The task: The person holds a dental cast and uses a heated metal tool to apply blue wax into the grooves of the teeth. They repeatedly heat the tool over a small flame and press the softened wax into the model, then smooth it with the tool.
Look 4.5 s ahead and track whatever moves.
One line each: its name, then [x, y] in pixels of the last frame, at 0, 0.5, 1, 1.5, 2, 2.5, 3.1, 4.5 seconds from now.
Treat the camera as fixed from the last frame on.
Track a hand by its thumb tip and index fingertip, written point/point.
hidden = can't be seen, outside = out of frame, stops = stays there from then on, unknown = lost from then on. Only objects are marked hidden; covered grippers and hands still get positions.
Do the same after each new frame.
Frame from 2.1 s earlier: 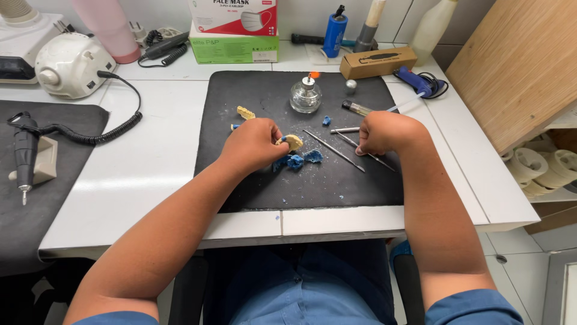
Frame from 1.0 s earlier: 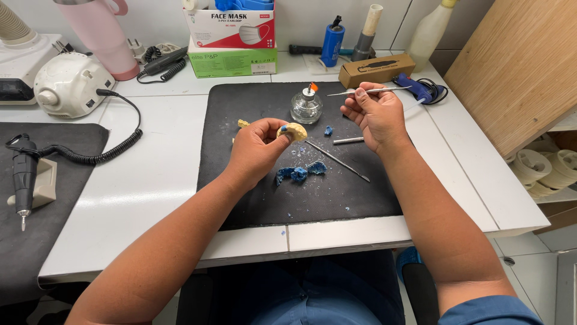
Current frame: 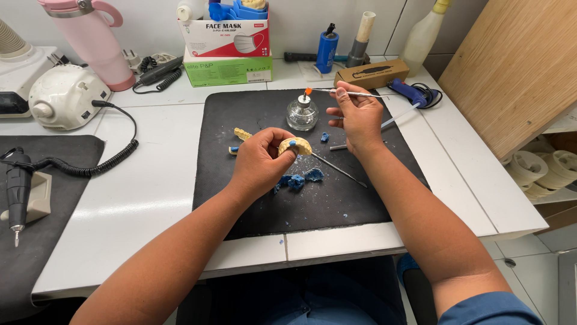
yellow upper dental cast with blue wax spot: [295, 146] [293, 147] [291, 147] [284, 144] [285, 139] [286, 141] [267, 138] [291, 134]
metal wax tool with hooked tips: [353, 93] [352, 94] [350, 95] [351, 94] [355, 91] [360, 105] [338, 146] [362, 88]
left hand: [296, 151]/[294, 143] [294, 152]/[292, 144] [293, 152]/[290, 144] [286, 150]/[286, 141] [288, 142]/[287, 138] [290, 144]/[288, 133] [273, 140]/[267, 135] [292, 135]/[293, 130]
right hand: [339, 90]/[337, 84] [338, 90]/[336, 86] [337, 91]/[335, 88] [337, 90]/[335, 86] [340, 88]/[338, 84] [351, 106]/[353, 100] [321, 163]/[330, 163] [353, 85]/[349, 84]

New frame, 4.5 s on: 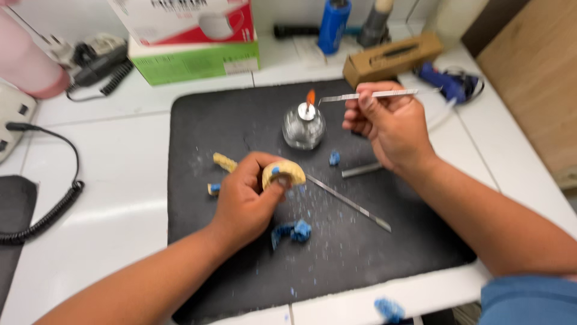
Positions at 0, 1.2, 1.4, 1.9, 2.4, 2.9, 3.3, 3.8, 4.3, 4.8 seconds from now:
yellow upper dental cast with blue wax spot: [283, 173] [287, 176] [288, 180] [288, 189] [285, 184] [282, 184] [273, 183] [277, 177] stops
metal wax tool with hooked tips: [379, 94] [389, 186] [389, 198] [389, 198] [384, 194] [455, 121] [374, 79] [363, 84] [365, 84] [390, 131]
oblong chunk of blue wax: [389, 310] [389, 310] [389, 310] [363, 247] [343, 188] stops
left hand: [284, 177]/[285, 166] [289, 181]/[290, 171] [291, 183]/[291, 172] [292, 192]/[292, 183] [289, 186]/[289, 178] [284, 188]/[285, 179] [276, 189]/[277, 179] [281, 183]/[281, 174] stops
right hand: [366, 91]/[360, 88] [398, 207]/[423, 197] [409, 269]/[409, 235] [370, 272]/[364, 249] [397, 201]/[403, 199] [454, 130]/[451, 131] [384, 74]/[377, 74] [351, 91]/[357, 79] [352, 91]/[359, 79] [374, 144]/[382, 129]

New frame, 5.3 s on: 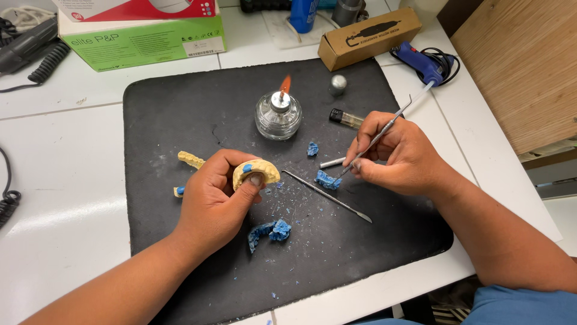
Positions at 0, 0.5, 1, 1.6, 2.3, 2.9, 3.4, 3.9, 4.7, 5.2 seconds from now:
yellow upper dental cast with blue wax spot: [256, 172] [259, 174] [254, 184] [257, 207] [268, 222] [268, 222] [270, 223] [261, 203] [245, 187] [252, 176]
metal wax tool with hooked tips: [375, 141] [383, 131] [343, 69] [348, 175] [357, 191] [356, 193] [354, 189] [348, 106] [340, 105] [348, 102]
left hand: [259, 178]/[261, 167] [262, 181]/[262, 170] [260, 190]/[260, 181] [258, 221]/[258, 200] [272, 235]/[269, 216] [272, 234]/[269, 219] [273, 236]/[269, 219] [264, 210]/[267, 203] [248, 188]/[250, 178] [267, 200]/[266, 162]
right hand: [359, 164]/[366, 149] [367, 149]/[376, 135] [330, 75]/[335, 63] [332, 191]/[352, 171] [323, 208]/[345, 188] [322, 213]/[341, 192] [322, 205]/[341, 184] [328, 106]/[330, 96] [319, 103]/[315, 92] [330, 100]/[325, 91]

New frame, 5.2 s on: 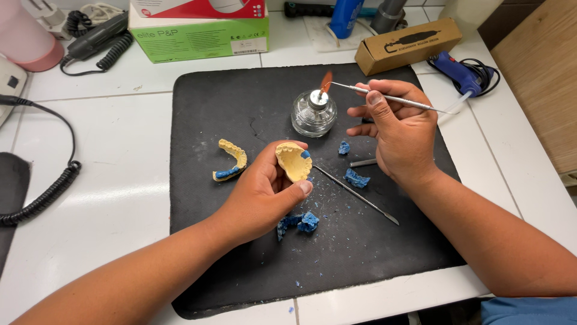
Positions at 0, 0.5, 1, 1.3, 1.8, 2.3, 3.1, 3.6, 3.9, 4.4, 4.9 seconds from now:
yellow upper dental cast with blue wax spot: [294, 162] [291, 158] [276, 153] [283, 158] [283, 154] [294, 159] [303, 190] [303, 192] [303, 192] [296, 180] [284, 166]
metal wax tool with hooked tips: [393, 98] [406, 118] [363, 176] [361, 174] [374, 171] [392, 87] [404, 168] [402, 171] [402, 172] [406, 152] [370, 176]
left hand: [307, 185]/[307, 150] [301, 179]/[293, 141] [282, 166]/[279, 143] [291, 172]/[285, 145] [293, 172]/[283, 139] [302, 186]/[295, 139] [309, 221]/[309, 172] [313, 222]/[306, 178] [312, 222]/[306, 178] [307, 206]/[296, 163] [296, 187]/[284, 150]
right hand: [375, 95]/[371, 87] [381, 135]/[385, 131] [337, 201]/[337, 199] [336, 200]/[335, 198] [346, 195]/[345, 192] [370, 86]/[367, 81] [367, 180]/[379, 170] [363, 183]/[376, 175] [362, 184]/[375, 177] [376, 163]/[384, 154] [336, 206]/[340, 200]

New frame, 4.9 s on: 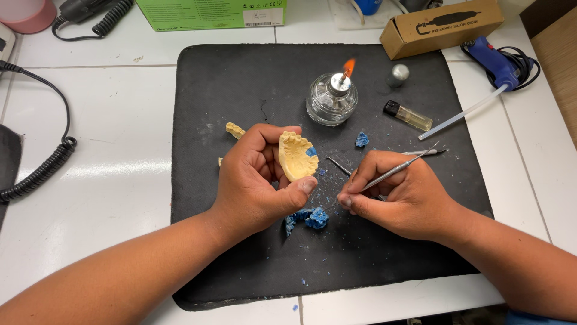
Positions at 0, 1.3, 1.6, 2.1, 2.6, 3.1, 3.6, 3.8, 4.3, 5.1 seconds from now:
yellow upper dental cast with blue wax spot: [298, 156] [301, 163] [308, 169] [322, 191] [324, 193] [325, 196] [325, 197] [326, 199] [327, 200] [297, 157]
metal wax tool with hooked tips: [391, 172] [422, 81] [423, 145] [441, 178] [449, 176] [449, 176] [448, 177] [448, 176] [450, 176] [390, 170]
left hand: [310, 181]/[297, 137] [314, 191]/[303, 143] [315, 201]/[313, 147] [327, 228]/[333, 167] [326, 231]/[334, 169] [325, 232]/[335, 172] [327, 234]/[335, 174] [328, 235]/[335, 175] [329, 237]/[336, 177] [305, 183]/[299, 134]
right hand: [350, 202]/[355, 196] [396, 76]/[391, 67] [400, 156]/[410, 144] [391, 187]/[406, 178] [394, 187]/[411, 178] [393, 187]/[410, 180] [393, 188]/[405, 181] [393, 187]/[405, 180] [392, 188]/[404, 181] [353, 200]/[358, 190]

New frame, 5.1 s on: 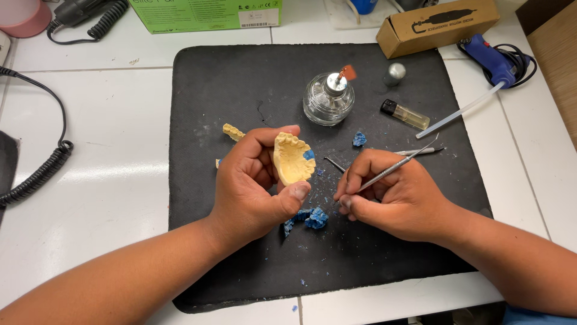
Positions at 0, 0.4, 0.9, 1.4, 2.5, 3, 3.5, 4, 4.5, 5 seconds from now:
yellow upper dental cast with blue wax spot: [294, 159] [300, 165] [303, 168] [305, 169] [311, 178] [323, 199] [324, 202] stops
metal wax tool with hooked tips: [388, 171] [381, 170] [400, 151] [443, 81] [430, 98] [439, 171] [439, 171] [439, 171] [440, 174] [443, 179]
left hand: [302, 186]/[295, 136] [308, 194]/[302, 143] [310, 198]/[307, 146] [315, 197]/[311, 147] [319, 211]/[320, 155] [327, 239]/[334, 173] [327, 241]/[334, 178] [327, 245]/[336, 179] [329, 245]/[335, 179] [332, 242]/[334, 178]
right hand: [351, 201]/[356, 192] [346, 201]/[353, 196] [356, 186]/[361, 178] [409, 74]/[412, 71] [401, 94]/[403, 90] [404, 183]/[412, 172] [401, 181]/[410, 172] [397, 184]/[408, 172] [396, 189]/[408, 177] [389, 188]/[402, 180]

